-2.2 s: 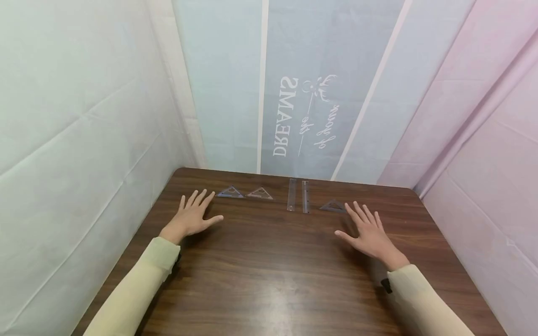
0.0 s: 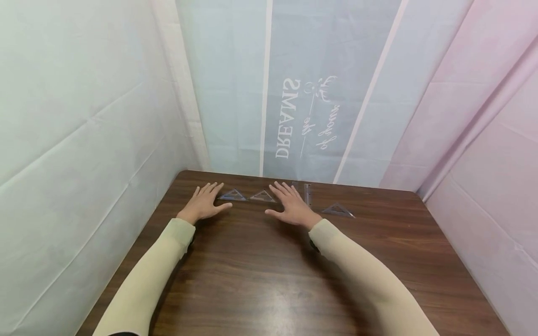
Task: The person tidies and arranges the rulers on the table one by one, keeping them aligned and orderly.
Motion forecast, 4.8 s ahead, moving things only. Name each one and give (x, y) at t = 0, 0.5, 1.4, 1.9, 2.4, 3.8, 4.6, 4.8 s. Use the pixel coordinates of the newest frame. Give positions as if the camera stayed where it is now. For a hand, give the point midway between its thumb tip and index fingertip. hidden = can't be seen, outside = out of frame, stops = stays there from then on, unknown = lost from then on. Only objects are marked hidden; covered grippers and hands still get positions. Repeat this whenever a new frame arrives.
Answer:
right hand: (271, 200) (258, 197) (244, 197) (242, 199) (242, 200) (242, 201) (245, 198) (246, 199)

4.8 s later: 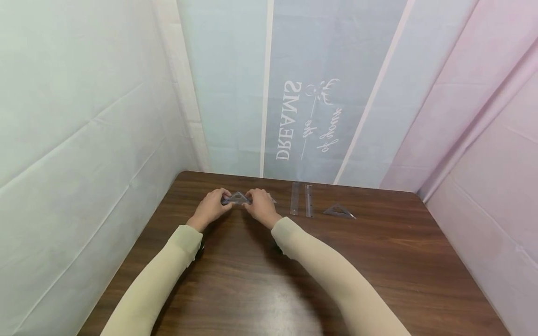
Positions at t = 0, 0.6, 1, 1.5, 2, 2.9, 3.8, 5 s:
blue transparent triangle ruler: (238, 199) (244, 210) (245, 219) (244, 231) (242, 237) (232, 246) (227, 253) (226, 255)
left hand: (234, 202) (240, 213) (241, 223) (239, 234) (236, 240) (225, 249) (220, 257) (219, 259)
right hand: (246, 202) (253, 214) (256, 224) (257, 236) (254, 242) (246, 253) (240, 262) (239, 262)

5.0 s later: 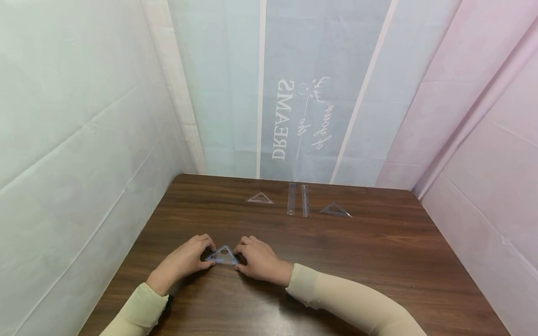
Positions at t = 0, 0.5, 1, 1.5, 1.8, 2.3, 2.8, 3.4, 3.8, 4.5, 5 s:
left hand: (216, 261) (218, 257) (221, 244) (233, 224) (239, 219) (249, 210) (252, 202) (257, 199) (259, 198) (259, 202) (258, 205)
right hand: (237, 264) (237, 261) (239, 253) (247, 239) (253, 232) (262, 220) (270, 208) (270, 201) (270, 202) (269, 205) (269, 209)

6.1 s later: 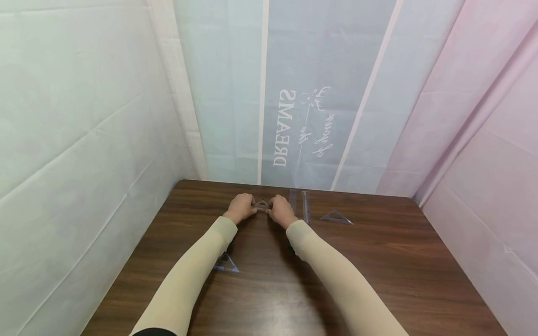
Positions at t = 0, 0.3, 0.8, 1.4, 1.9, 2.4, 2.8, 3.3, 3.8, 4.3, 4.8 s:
clear pinkish triangle ruler: (261, 206) (262, 206) (262, 205) (262, 207) (262, 216) (264, 226) (264, 231) (264, 237) (264, 245) (264, 254) (263, 263)
left hand: (257, 208) (258, 209) (257, 208) (260, 210) (260, 219) (262, 229) (262, 233) (263, 239) (262, 247) (261, 257) (260, 266)
right hand: (271, 211) (272, 212) (271, 211) (273, 210) (273, 221) (275, 231) (275, 235) (276, 243) (275, 251) (275, 260) (273, 270)

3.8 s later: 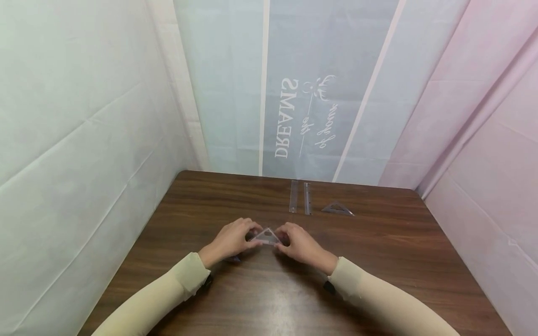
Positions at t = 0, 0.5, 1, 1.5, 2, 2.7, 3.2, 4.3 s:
clear pinkish triangle ruler: (266, 238) (267, 248) (266, 257) (266, 262) (265, 262) (266, 255) (265, 254) (266, 266)
left hand: (265, 240) (264, 250) (263, 259) (263, 262) (263, 262) (263, 258) (264, 257) (284, 237)
right hand: (278, 243) (278, 253) (276, 263) (276, 265) (276, 265) (276, 261) (275, 261) (296, 247)

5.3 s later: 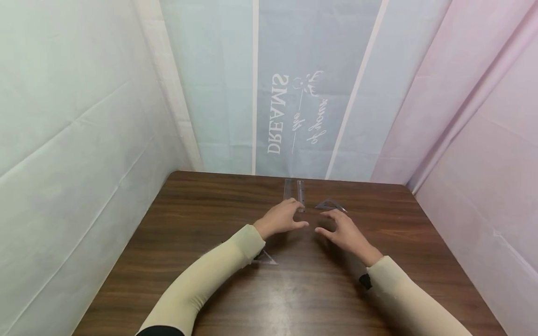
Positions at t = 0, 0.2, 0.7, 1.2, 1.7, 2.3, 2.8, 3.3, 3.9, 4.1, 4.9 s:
left hand: (310, 218) (314, 216) (319, 210) (326, 211) stops
right hand: (324, 223) (329, 220) (337, 212) (340, 206) (341, 206) (340, 209) (340, 209) stops

